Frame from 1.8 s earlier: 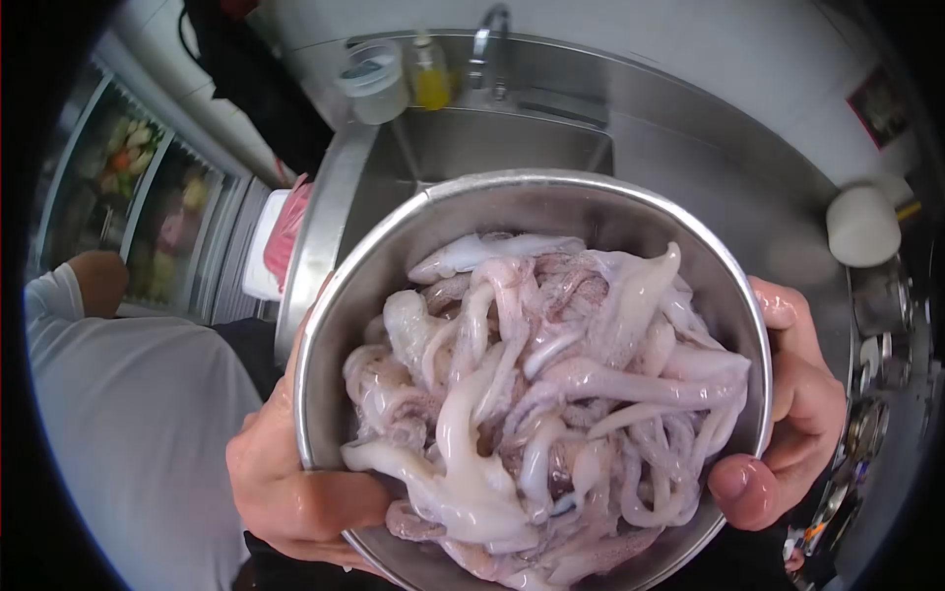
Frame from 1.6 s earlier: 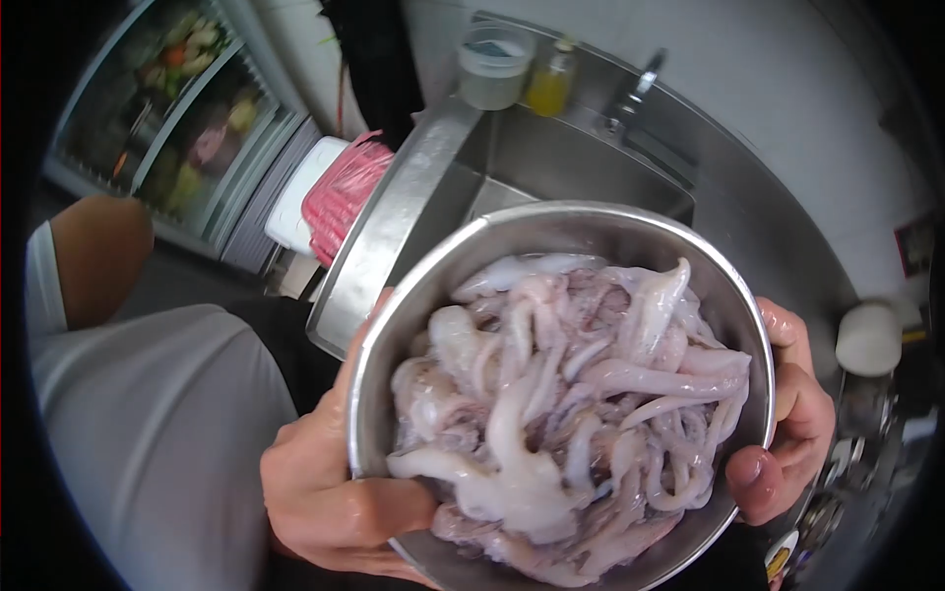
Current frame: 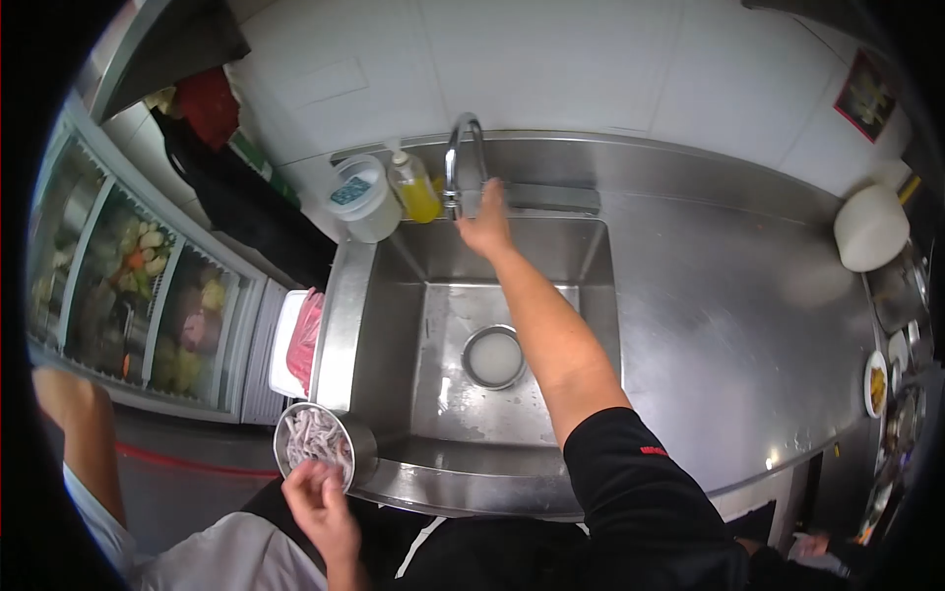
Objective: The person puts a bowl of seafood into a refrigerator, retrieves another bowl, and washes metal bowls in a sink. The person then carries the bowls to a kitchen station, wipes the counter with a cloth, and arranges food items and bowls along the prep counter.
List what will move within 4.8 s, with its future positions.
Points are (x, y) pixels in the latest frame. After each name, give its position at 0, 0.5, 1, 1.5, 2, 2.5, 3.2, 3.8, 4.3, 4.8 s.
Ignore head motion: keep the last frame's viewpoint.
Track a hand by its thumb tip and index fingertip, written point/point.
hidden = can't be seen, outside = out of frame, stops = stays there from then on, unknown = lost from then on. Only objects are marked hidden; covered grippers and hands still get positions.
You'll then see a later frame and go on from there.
steel bowl of squid: (317, 446) (317, 446) (317, 446) (317, 446) (317, 446) (310, 458) (299, 463) (305, 467) (297, 484) (233, 518)
left hand: (330, 482)/(309, 464) (451, 225)/(463, 238) (456, 273)/(462, 276) (414, 413)/(406, 374) (347, 503)/(343, 502) (310, 504)/(305, 500) (327, 506)/(306, 494) (336, 496)/(311, 493) (332, 493)/(309, 490) (340, 517)/(309, 518)
right hand: (458, 221)/(496, 191) (460, 246)/(445, 246) (467, 230)/(459, 232) (413, 345)/(430, 328) (461, 238)/(459, 240) (471, 236)/(470, 196) (477, 266)/(481, 263) (723, 412)/(746, 400) (642, 430)/(677, 403) (514, 315)/(524, 289)

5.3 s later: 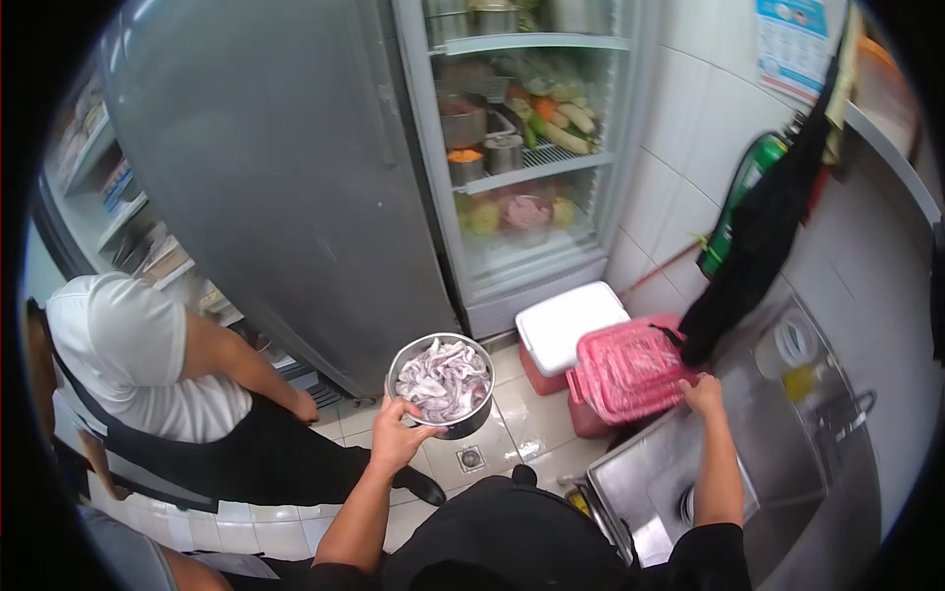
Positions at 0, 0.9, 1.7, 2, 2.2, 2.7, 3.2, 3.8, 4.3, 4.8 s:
steel bowl of squid: (442, 383) (452, 343) (462, 353) (461, 335) (460, 308) (451, 303) (447, 292) stops
small steel bowl of shrimp: (503, 151) (503, 151) (503, 151) (503, 151) (503, 151) (503, 151) hidden hidden (474, 200) (479, 197)
glass refrigerator door: (524, 155) (534, 121) (663, 142) (743, 234) (727, 236) (711, 223) (479, 124) (452, 135) (767, 220) (781, 260)
left hand: (444, 430)/(416, 417) (454, 383)/(430, 373) (462, 382)/(440, 373) (472, 358)/(451, 353) (472, 324)/(456, 321) (462, 335)/(450, 316) (474, 446)/(465, 428) (449, 395)/(436, 372) (472, 224)/(457, 205) (487, 208)/(469, 198)
right hand: (682, 382)/(699, 374) (408, 156)/(407, 145) (502, 295)/(525, 292) (537, 506)/(552, 509) (537, 520)/(551, 513) (529, 517)/(546, 504) (424, 500)/(439, 488) (525, 464)/(541, 428) (522, 476)/(606, 469) (586, 481)/(670, 461)

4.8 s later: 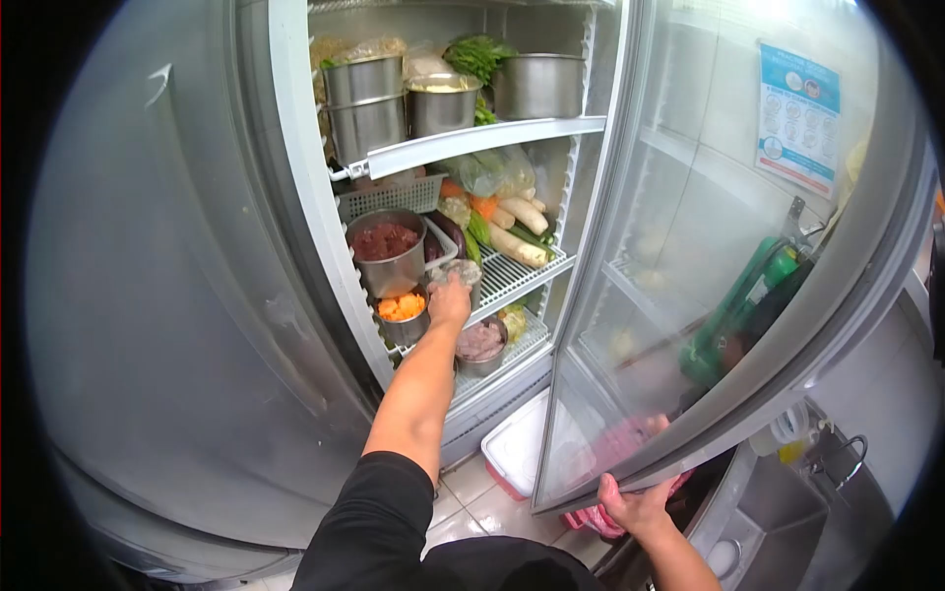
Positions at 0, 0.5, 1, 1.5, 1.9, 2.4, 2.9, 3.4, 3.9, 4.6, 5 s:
small steel bowl of shrimp: (455, 281) (485, 268) (488, 373) (438, 497) (559, 493) (696, 502) (717, 501) (757, 515) (782, 527) (798, 527) (799, 515)
glass refrigerator door: (709, 281) (704, 255) (682, 305) (495, 321) (424, 246) stops
left hand: (469, 288)/(453, 280) (485, 271)/(472, 268) (465, 403)/(457, 394) (416, 525)/(407, 512) (543, 521)/(546, 508) (693, 513)/(703, 503) (723, 508)/(731, 496) (761, 519)/(771, 499) (803, 508)/(792, 520) (821, 508)/(808, 521) (818, 497)/(809, 513)
right hand: (603, 480)/(666, 435) (573, 477)/(640, 430) (556, 469)/(618, 429) (473, 479)/(489, 421) (577, 517)/(595, 471) (760, 491)/(762, 484) (801, 466)/(817, 467) (785, 511)/(772, 507) (789, 520)/(807, 520) (811, 517)/(820, 519) (811, 505)/(823, 504)

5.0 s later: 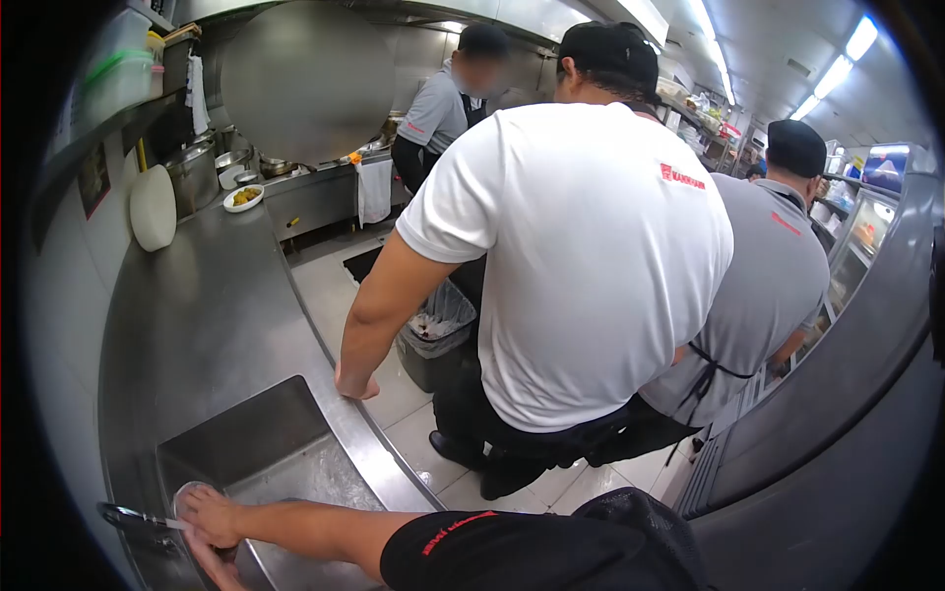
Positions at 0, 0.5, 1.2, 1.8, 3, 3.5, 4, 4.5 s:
small steel bowl of shrimp: (202, 514) (209, 514) (197, 531) (216, 557) outside outside outside outside
left hand: (181, 521)/(193, 508) (180, 520)/(188, 513) (191, 517)/(183, 521) (195, 552)/(203, 550) (232, 573)/(214, 581) outside outside outside
right hand: (203, 537)/(182, 513) (208, 535)/(185, 511) (205, 532)/(194, 507) (210, 538)/(203, 533) outside/(229, 568) (199, 525)/(198, 523) outside outside

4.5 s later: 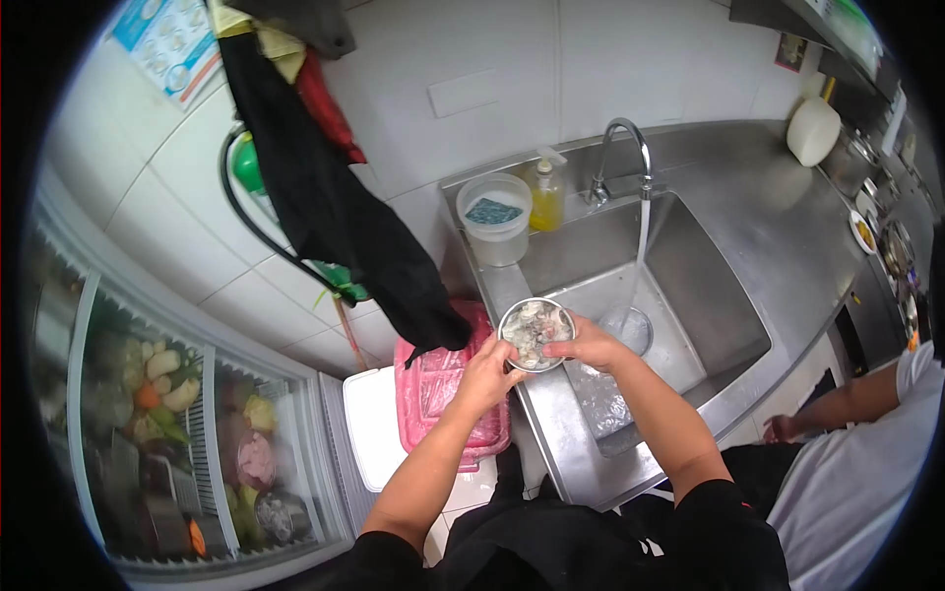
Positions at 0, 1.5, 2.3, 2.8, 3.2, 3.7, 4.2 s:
small steel bowl of shrimp: (536, 334) outside (230, 553) (188, 484) (184, 469) (185, 481) (185, 481)
glass refrigerator door: (177, 436) (132, 493) (118, 482) (128, 438) (132, 418) (133, 448) (145, 506)
left hand: (527, 375)/(511, 357) outside (264, 558)/(257, 567) (195, 477)/(192, 489) (200, 466)/(190, 473) (263, 516)/(250, 509) (403, 567)/(399, 558)
right hand: (544, 352)/(540, 316) outside/(205, 590) outside outside outside outside outside

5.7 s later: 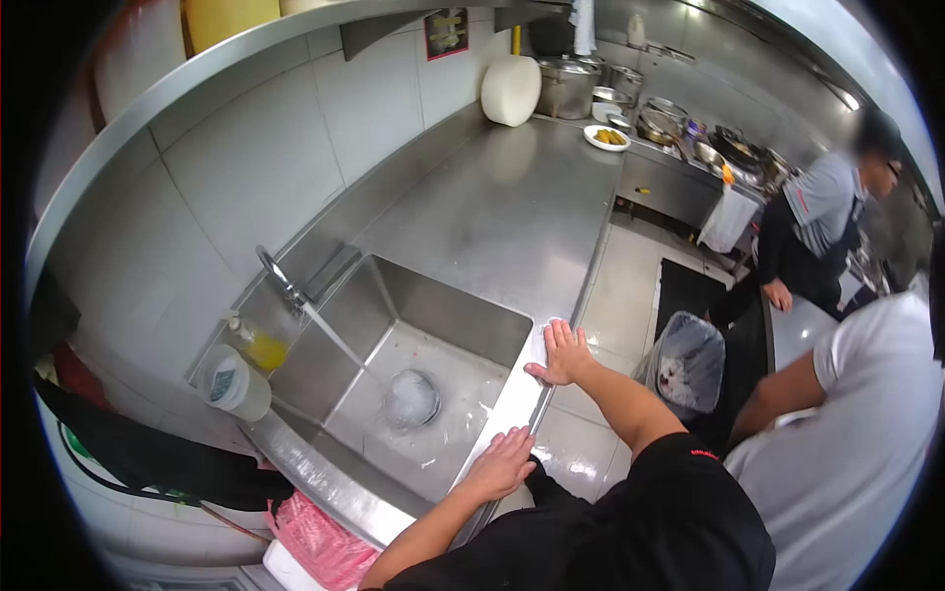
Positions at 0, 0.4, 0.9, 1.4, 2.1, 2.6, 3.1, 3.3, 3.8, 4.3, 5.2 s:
empty steel bowl: (412, 399) (412, 399) (412, 399) (393, 390) (402, 374) (369, 365) (415, 251) (450, 239) stops
empty steel bowl: hidden hidden hidden hidden hidden (384, 394) (406, 399) (406, 399) (390, 361) (377, 368) (454, 293)
left hand: (532, 464)/(530, 437) (555, 322)/(548, 300) (407, 415)/(402, 431) (395, 380)/(389, 384) (381, 387)/(374, 383) (348, 361)/(348, 366) (400, 412)/(392, 427) (393, 397)/(381, 402) (382, 387)/(367, 379) (365, 377)/(351, 377) (365, 386)/(357, 385)
right hand: (530, 363)/(551, 326) (535, 272)/(545, 249) (448, 304)/(443, 265) (452, 305)/(440, 266) (408, 355)/(393, 320) (394, 380)/(388, 378) (431, 272)/(429, 270) (461, 264)/(455, 254) (401, 393)/(394, 383) (396, 370)/(393, 354) (477, 286)/(454, 263)

